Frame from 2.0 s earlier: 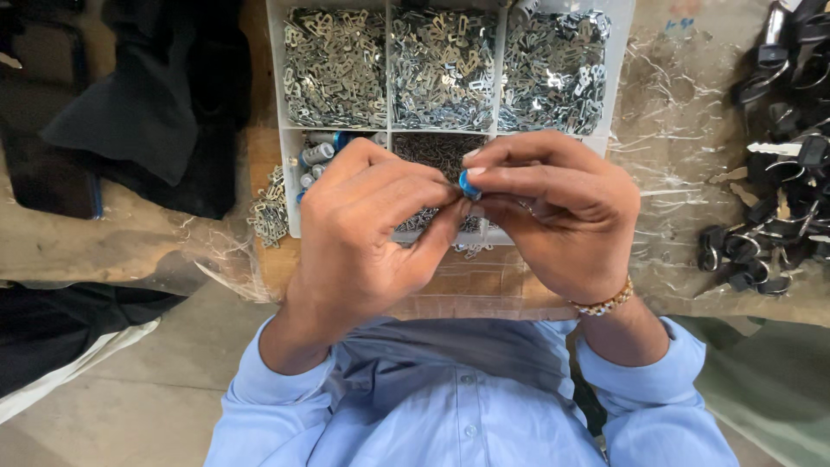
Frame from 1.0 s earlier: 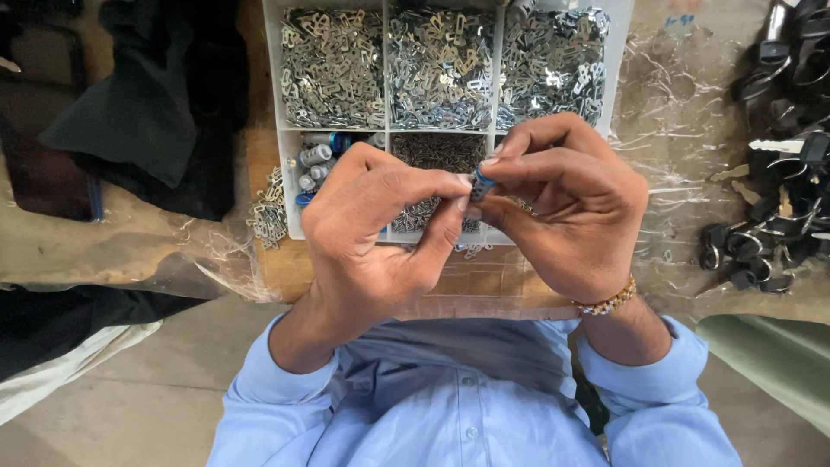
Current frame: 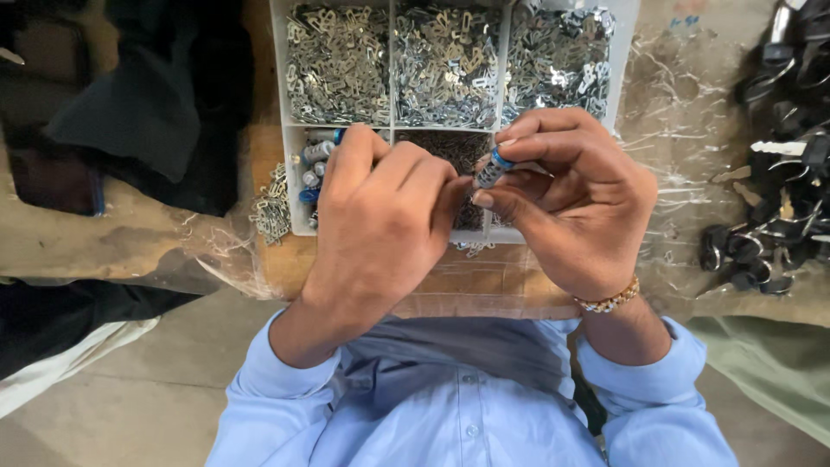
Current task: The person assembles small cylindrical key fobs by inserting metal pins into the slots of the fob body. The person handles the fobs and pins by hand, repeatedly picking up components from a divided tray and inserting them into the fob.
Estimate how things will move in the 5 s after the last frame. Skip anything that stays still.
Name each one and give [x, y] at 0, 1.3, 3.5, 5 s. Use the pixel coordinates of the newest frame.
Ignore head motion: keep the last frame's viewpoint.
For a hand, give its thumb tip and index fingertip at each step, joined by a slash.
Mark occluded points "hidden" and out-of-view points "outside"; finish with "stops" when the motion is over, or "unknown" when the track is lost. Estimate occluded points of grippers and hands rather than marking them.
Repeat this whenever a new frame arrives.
grey slotted cylinder with blue cap: [493, 169] [492, 180] [586, 322] [487, 336]
right hand: [482, 191]/[509, 158] [482, 191]/[507, 170] [578, 345]/[603, 312] [482, 355]/[496, 319]

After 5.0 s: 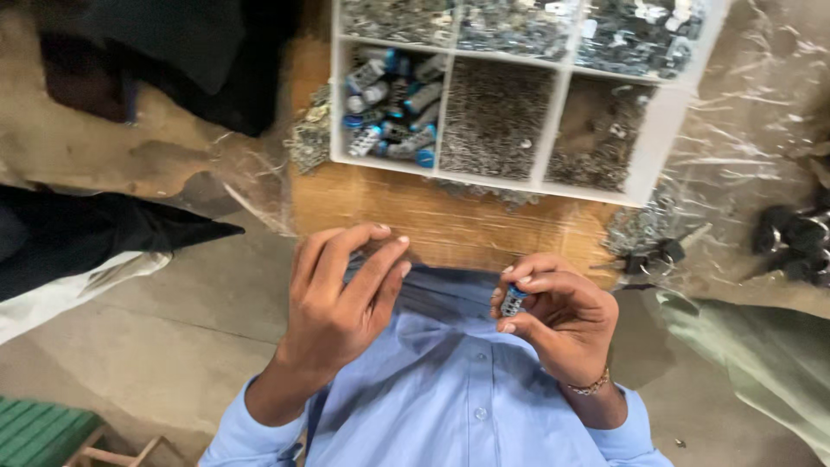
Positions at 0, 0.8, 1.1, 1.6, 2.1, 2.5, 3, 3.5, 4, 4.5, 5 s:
grey slotted cylinder with blue cap: [512, 301] [474, 305] [480, 304] [499, 297] [501, 303] [526, 313] [521, 319] [503, 293] [491, 331] [526, 321] [527, 313]
left hand: [403, 263]/[401, 235] [396, 247]/[369, 188] [401, 247]/[370, 184] [393, 241]/[388, 237] [486, 310]/[499, 300] [491, 284]/[498, 257] [474, 273]/[479, 235] [488, 293]/[489, 287] [487, 332]/[486, 302] [455, 269]/[471, 254] [476, 275]/[483, 243]
right hand: [504, 319]/[524, 284] [469, 319]/[478, 289] [474, 324]/[485, 294] [488, 315]/[508, 279] [493, 323]/[505, 292] [510, 333]/[528, 300] [513, 331]/[530, 297] [498, 310]/[511, 275] [486, 349]/[494, 319] [514, 342]/[535, 309] [515, 331]/[539, 297]

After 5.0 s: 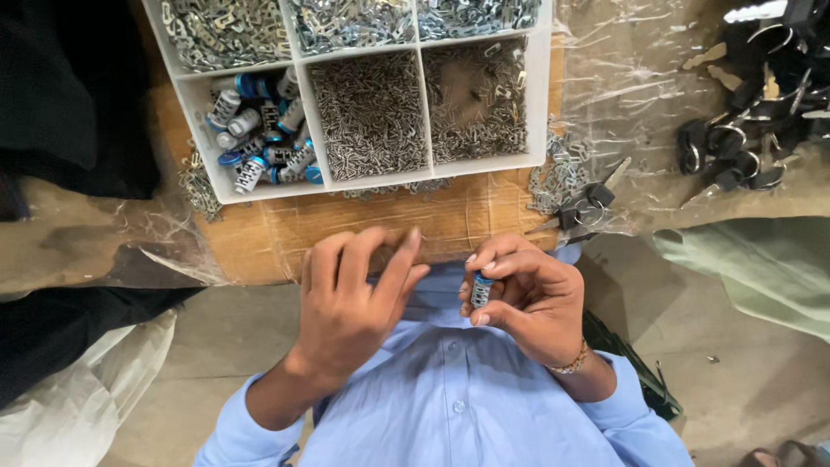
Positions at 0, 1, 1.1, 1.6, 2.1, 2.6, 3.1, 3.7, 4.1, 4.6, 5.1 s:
grey slotted cylinder with blue cap: [481, 291] [484, 286] [493, 289] [458, 273] [455, 274] [565, 291] [578, 298] [500, 277] [466, 284] [526, 269] [567, 270]
left hand: [421, 267]/[415, 234] [438, 265]/[429, 228] [434, 261]/[421, 220] [399, 285]/[396, 280] [430, 291]/[441, 283] [503, 266]/[526, 220] [505, 264]/[511, 219] [470, 302]/[481, 294] [438, 324]/[463, 308] [471, 278]/[474, 256] [485, 244]/[492, 208]
right hand: [475, 311]/[487, 272] [479, 307]/[482, 268] [486, 306]/[494, 268] [457, 294]/[464, 252] [454, 294]/[454, 261] [558, 316]/[569, 276] [572, 321]/[585, 281] [491, 298]/[501, 260] [467, 306]/[468, 273] [525, 295]/[525, 251] [565, 301]/[578, 255]

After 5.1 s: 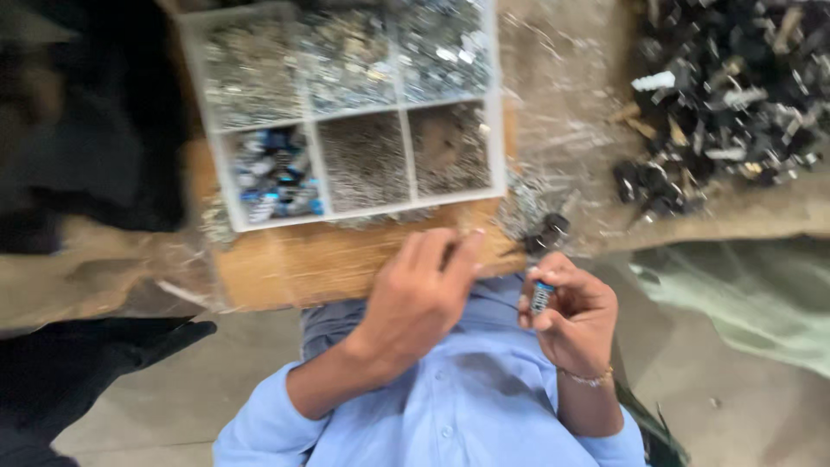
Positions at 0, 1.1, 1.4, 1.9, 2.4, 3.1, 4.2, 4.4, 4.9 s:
grey slotted cylinder with blue cap: [541, 296] [487, 293] [469, 298] [626, 290] [421, 300] hidden hidden hidden hidden
pair of black-headed keys on a ring: [545, 233] [545, 233] [545, 233] [545, 232] [363, 316] hidden hidden hidden hidden
left hand: [466, 273]/[469, 240] [426, 304]/[419, 294] [444, 321]/[451, 304] [528, 267]/[536, 242] [397, 313]/[380, 298] [301, 185]/[264, 148] [370, 172]/[362, 156] [375, 166]/[364, 150] [366, 169]/[361, 144]
right hand: [541, 325]/[549, 282] [481, 316]/[496, 275] [466, 325]/[471, 283] [629, 309]/[632, 279] [436, 296]/[431, 285] [454, 297]/[468, 251] [414, 156]/[407, 119] [409, 169]/[411, 118] [413, 173]/[422, 131]

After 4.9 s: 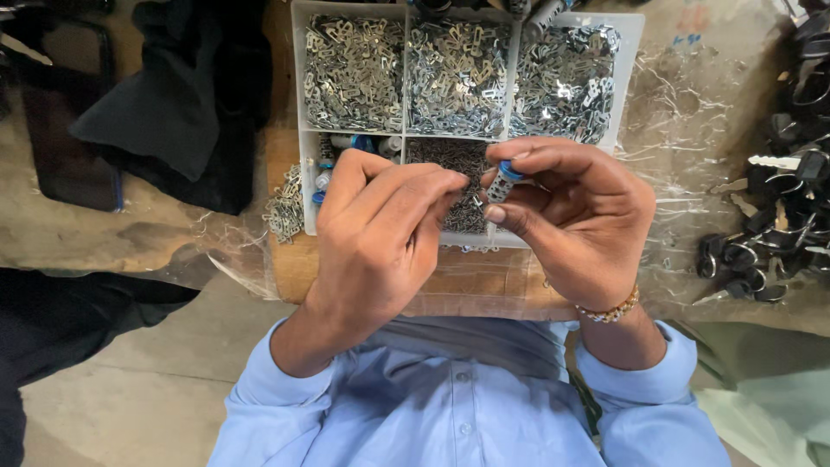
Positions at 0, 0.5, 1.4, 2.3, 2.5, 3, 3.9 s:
left hand: [451, 195]/[457, 174] [460, 188]/[461, 171] [477, 201]/[461, 190] [470, 202]/[469, 184] [465, 197]/[458, 180] [472, 199]/[468, 184] [482, 190]/[472, 182]
right hand: [495, 206]/[519, 166] [492, 206]/[514, 170] [487, 209]/[508, 189] [490, 202]/[510, 184] [496, 200]/[514, 163] [493, 199]/[515, 164] [491, 200]/[514, 170]

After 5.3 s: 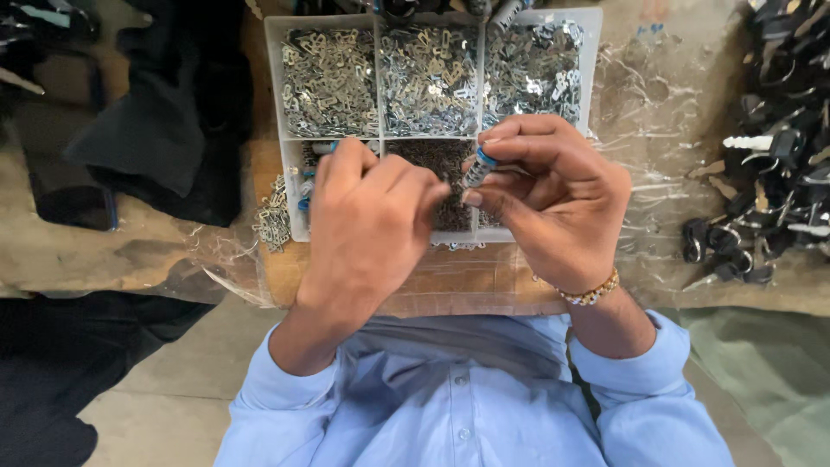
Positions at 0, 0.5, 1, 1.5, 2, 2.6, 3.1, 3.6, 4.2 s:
grey slotted cylinder with blue cap: [477, 169] [472, 179] [448, 211] [662, 354] [608, 329] [677, 322] [637, 306] [498, 340] [452, 358]
pair of black-headed keys on a ring: hidden hidden hidden hidden [755, 182] [609, 295] [595, 282] stops
left hand: [438, 192]/[429, 180] [438, 190]/[427, 169] [431, 210]/[411, 191] [682, 304]/[673, 293] [726, 204]/[781, 180] [573, 326]/[586, 307] [445, 317]/[462, 300] [352, 293]/[329, 261] [353, 306]/[343, 275]
right hand: [473, 188]/[490, 148] [470, 198]/[490, 162] [462, 222]/[468, 187] [636, 372]/[681, 347] [588, 350]/[624, 325] [645, 334]/[691, 312] [616, 327]/[660, 294] [490, 362]/[502, 327] [450, 377]/[453, 347]

